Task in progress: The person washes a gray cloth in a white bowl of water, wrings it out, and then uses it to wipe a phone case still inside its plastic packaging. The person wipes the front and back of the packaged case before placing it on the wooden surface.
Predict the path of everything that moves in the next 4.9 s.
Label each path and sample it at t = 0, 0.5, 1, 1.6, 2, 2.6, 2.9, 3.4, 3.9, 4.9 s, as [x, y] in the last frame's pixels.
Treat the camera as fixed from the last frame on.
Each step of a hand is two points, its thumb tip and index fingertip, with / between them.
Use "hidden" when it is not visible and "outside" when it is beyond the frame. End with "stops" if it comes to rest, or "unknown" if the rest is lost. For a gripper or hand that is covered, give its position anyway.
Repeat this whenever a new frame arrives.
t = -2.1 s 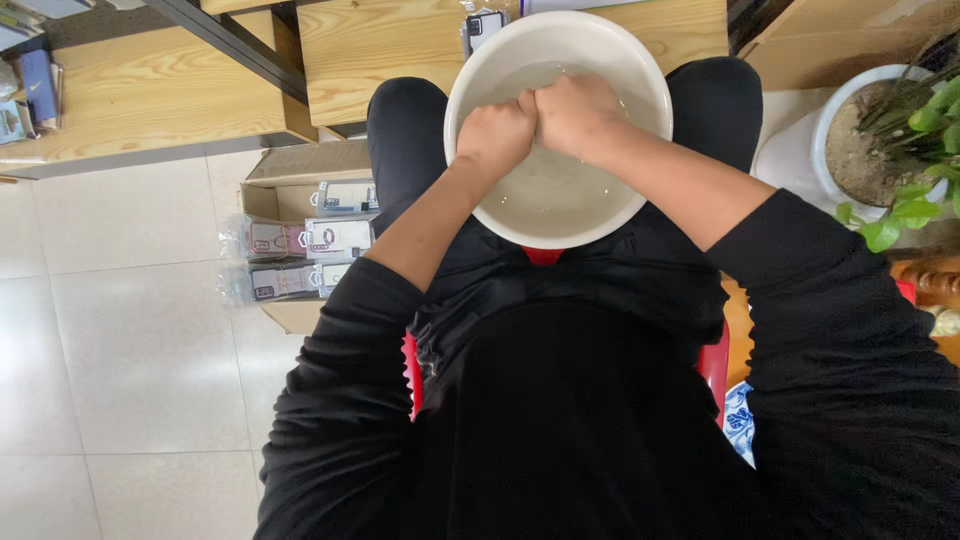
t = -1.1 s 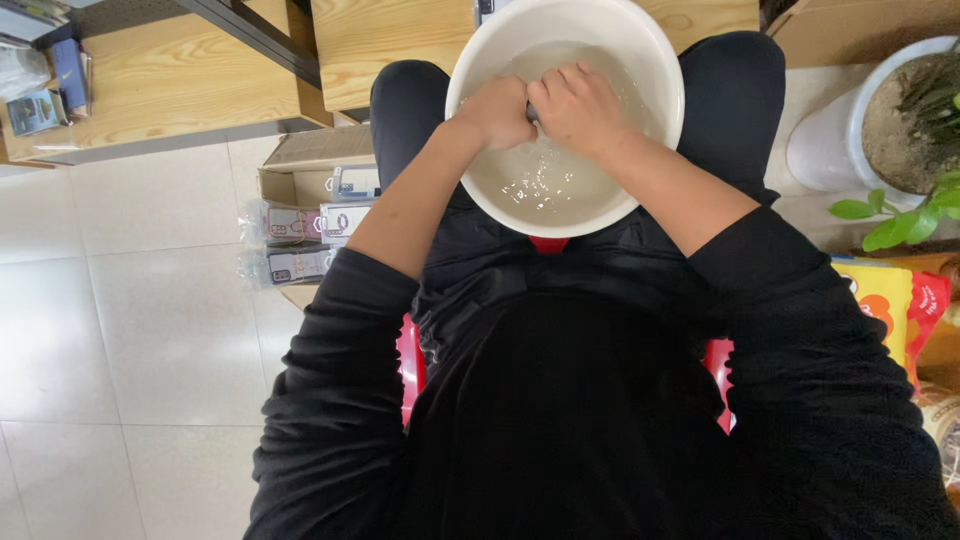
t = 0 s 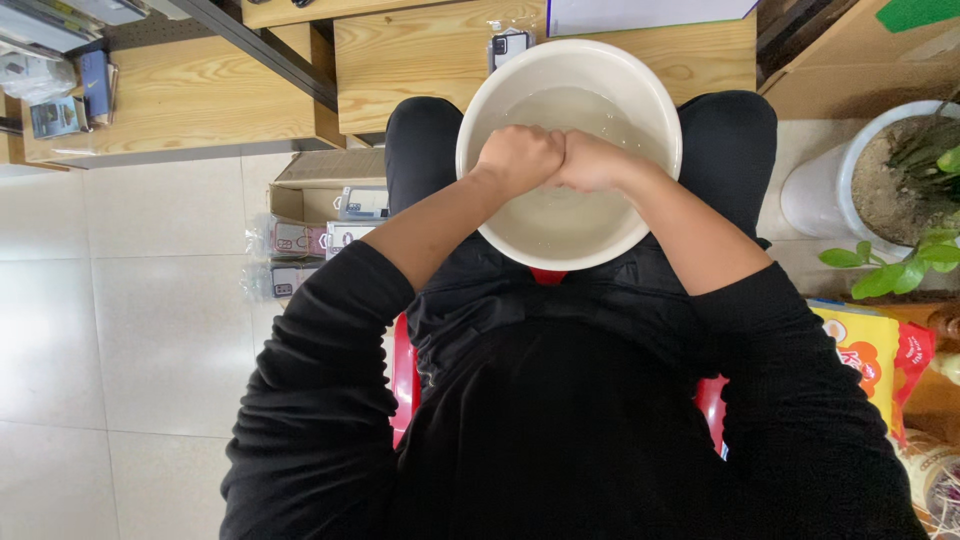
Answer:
gray cloth: hidden [548, 151] [549, 145] [565, 137] [560, 138] [553, 140] [551, 139] [553, 131] [564, 122] [561, 88]
left hand: [551, 149]/[546, 156] [542, 182]/[549, 182] [556, 179]/[555, 169] [537, 149]/[563, 124] [545, 161]/[544, 163] [559, 159]/[560, 165] [568, 169]/[568, 157] [569, 162]/[567, 151] [575, 157]/[574, 144] [545, 116]/[535, 97]
right hand: [540, 189]/[552, 189] [555, 152]/[554, 145] [555, 123]/[563, 133] [548, 175]/[562, 166] [535, 185]/[557, 188] [560, 127]/[563, 123] [553, 123]/[562, 122] [553, 121]/[573, 130] [552, 103]/[573, 126] [576, 88]/[588, 75]

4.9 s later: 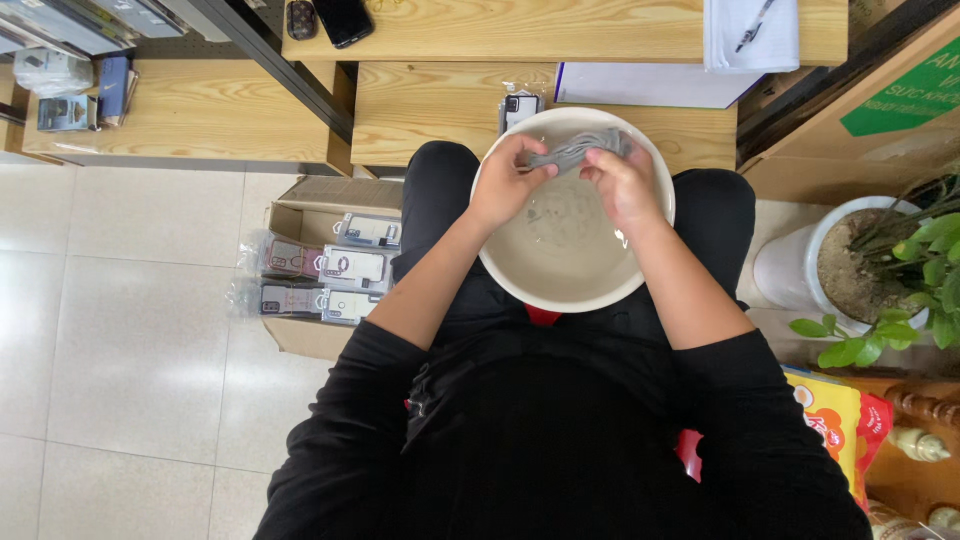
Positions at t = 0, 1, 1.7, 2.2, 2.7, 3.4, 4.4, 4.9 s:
gray cloth: [573, 152] [582, 137] [574, 104] [562, 105] [568, 124] [557, 112] [569, 200] [510, 206]
left hand: [557, 174]/[549, 156] [581, 201]/[585, 163] [599, 79]/[562, 32] [600, 130]/[588, 116] [563, 145]/[564, 133] [564, 134]/[556, 122] [581, 223]/[579, 206] [505, 201]/[512, 189]
right hand: [586, 153]/[597, 143] [591, 140]/[587, 124] [572, 167]/[564, 159] [584, 156]/[581, 111] [595, 141]/[608, 103] [540, 195]/[546, 153] [590, 153]/[601, 107] [613, 130]/[622, 115]

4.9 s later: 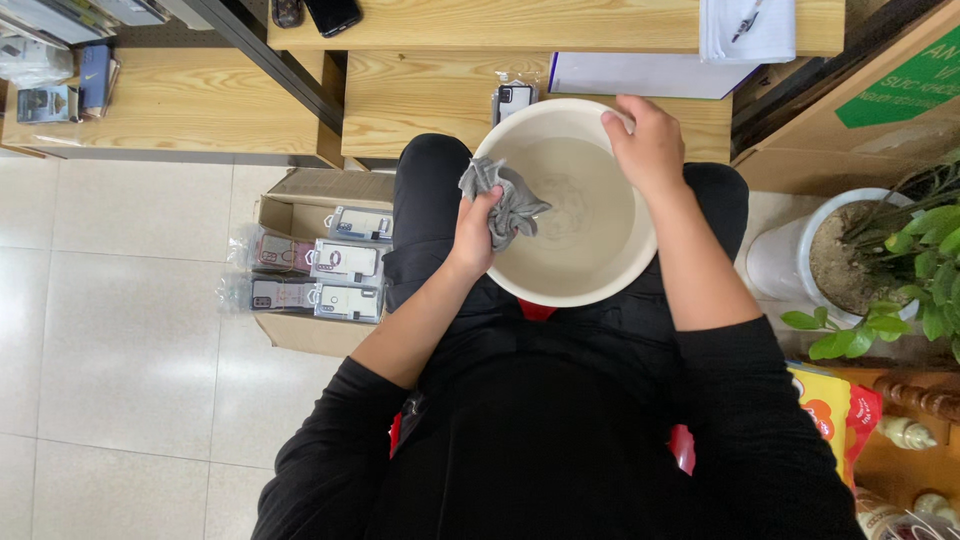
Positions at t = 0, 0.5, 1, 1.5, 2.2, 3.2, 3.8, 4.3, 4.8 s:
gray cloth: [504, 198] [450, 189] [395, 88] [486, 87] [502, 122] [514, 144] [517, 149] [520, 101] [554, 132]
white plastic bowl: [566, 202] [566, 205] [583, 164] [772, 80] [763, 231] [718, 230] [736, 233] stops
left hand: [499, 192]/[506, 180] [441, 181]/[457, 187] [380, 74]/[402, 81] [471, 74]/[488, 84] [496, 106]/[496, 110] [510, 153]/[511, 130] [513, 151]/[515, 135] [518, 112]/[526, 99] [608, 294]/[609, 281]
right hand: [608, 120]/[617, 104] [605, 152]/[625, 148] [654, 120]/[658, 120] [897, 92]/[905, 82] [783, 291]/[799, 297] [703, 279]/[714, 290] [733, 234]/[750, 253] [534, 93]/[534, 72] [576, 108]/[570, 103]

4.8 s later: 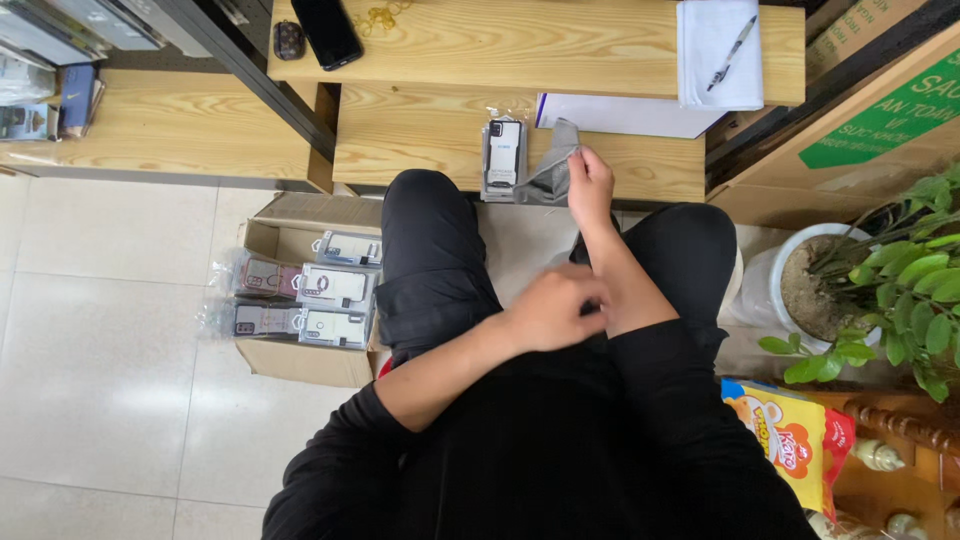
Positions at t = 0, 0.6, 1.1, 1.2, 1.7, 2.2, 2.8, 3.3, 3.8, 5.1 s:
gray cloth: [552, 170] [554, 180] [552, 175] [551, 171] [591, 140] [587, 126] [555, 108] [512, 155] [528, 137] [571, 118]
left hand: [611, 326]/[611, 313] [637, 329]/[628, 318] [570, 213]/[551, 164] [567, 178]/[552, 166] [615, 143]/[586, 136] [607, 99]/[602, 92] [481, 65]/[484, 68] [523, 112]/[528, 113] [458, 64]/[460, 89] [479, 74]/[481, 87]
right hand: [573, 148]/[568, 143] [565, 154]/[562, 157] [561, 170]/[559, 164] [559, 180]/[579, 147] [525, 211]/[537, 222] [619, 81]/[606, 82] [677, 98]/[695, 81] [564, 172]/[561, 84] [618, 145]/[619, 143] [676, 91]/[679, 113]

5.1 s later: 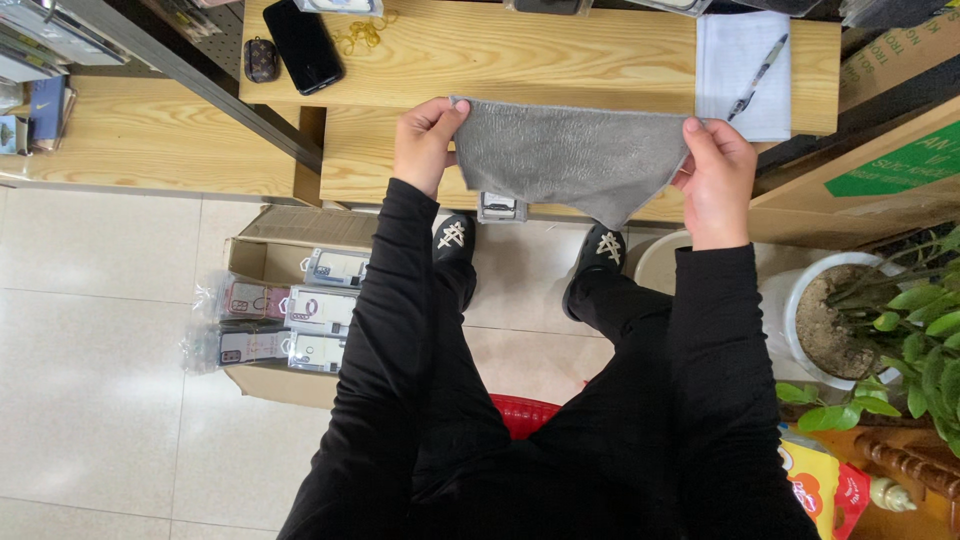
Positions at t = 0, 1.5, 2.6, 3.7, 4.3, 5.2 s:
gray cloth: [571, 156] [602, 160] [585, 215] [566, 194] [525, 169] [559, 138]
left hand: [467, 107]/[470, 121] [477, 130]/[482, 138] [594, 222]/[585, 189] [567, 189]/[571, 171] [497, 142]/[488, 133] [460, 117]/[446, 98]
right hand: [691, 127]/[694, 153] [695, 162]/[700, 155] [588, 195]/[581, 186] [574, 183]/[578, 172] [580, 206]/[583, 201] [675, 158]/[689, 138]

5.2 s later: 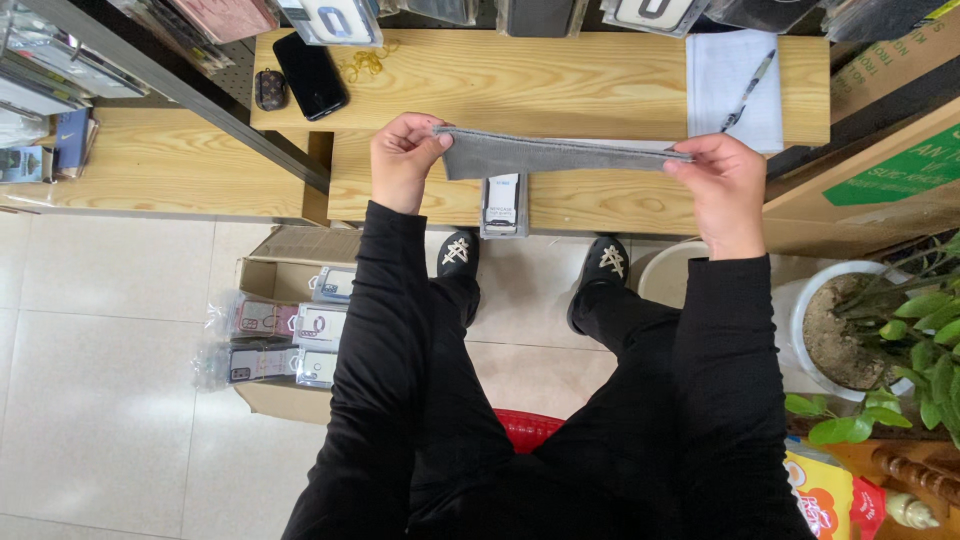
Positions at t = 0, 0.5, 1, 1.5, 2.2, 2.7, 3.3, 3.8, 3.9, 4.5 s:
gray cloth: [552, 154] [556, 155] [560, 172] [560, 183] [556, 181] [556, 179] [544, 176] [567, 202] [563, 216] [554, 179]
left hand: [456, 138]/[443, 120] [454, 133]/[445, 122] [484, 145]/[478, 145] [574, 186]/[562, 181] [574, 182]/[563, 171] [552, 185]/[550, 170] [504, 165]/[509, 152] [513, 209]/[535, 168] [543, 219]/[547, 200] [521, 154]/[516, 160]
right hand: [666, 171]/[680, 152] [679, 163]/[694, 153] [642, 158]/[656, 149] [560, 185]/[573, 171] [564, 195]/[574, 172] [575, 215]/[571, 167] [583, 196]/[581, 192] [600, 191]/[613, 152] [580, 198]/[588, 164] [618, 179]/[611, 168]

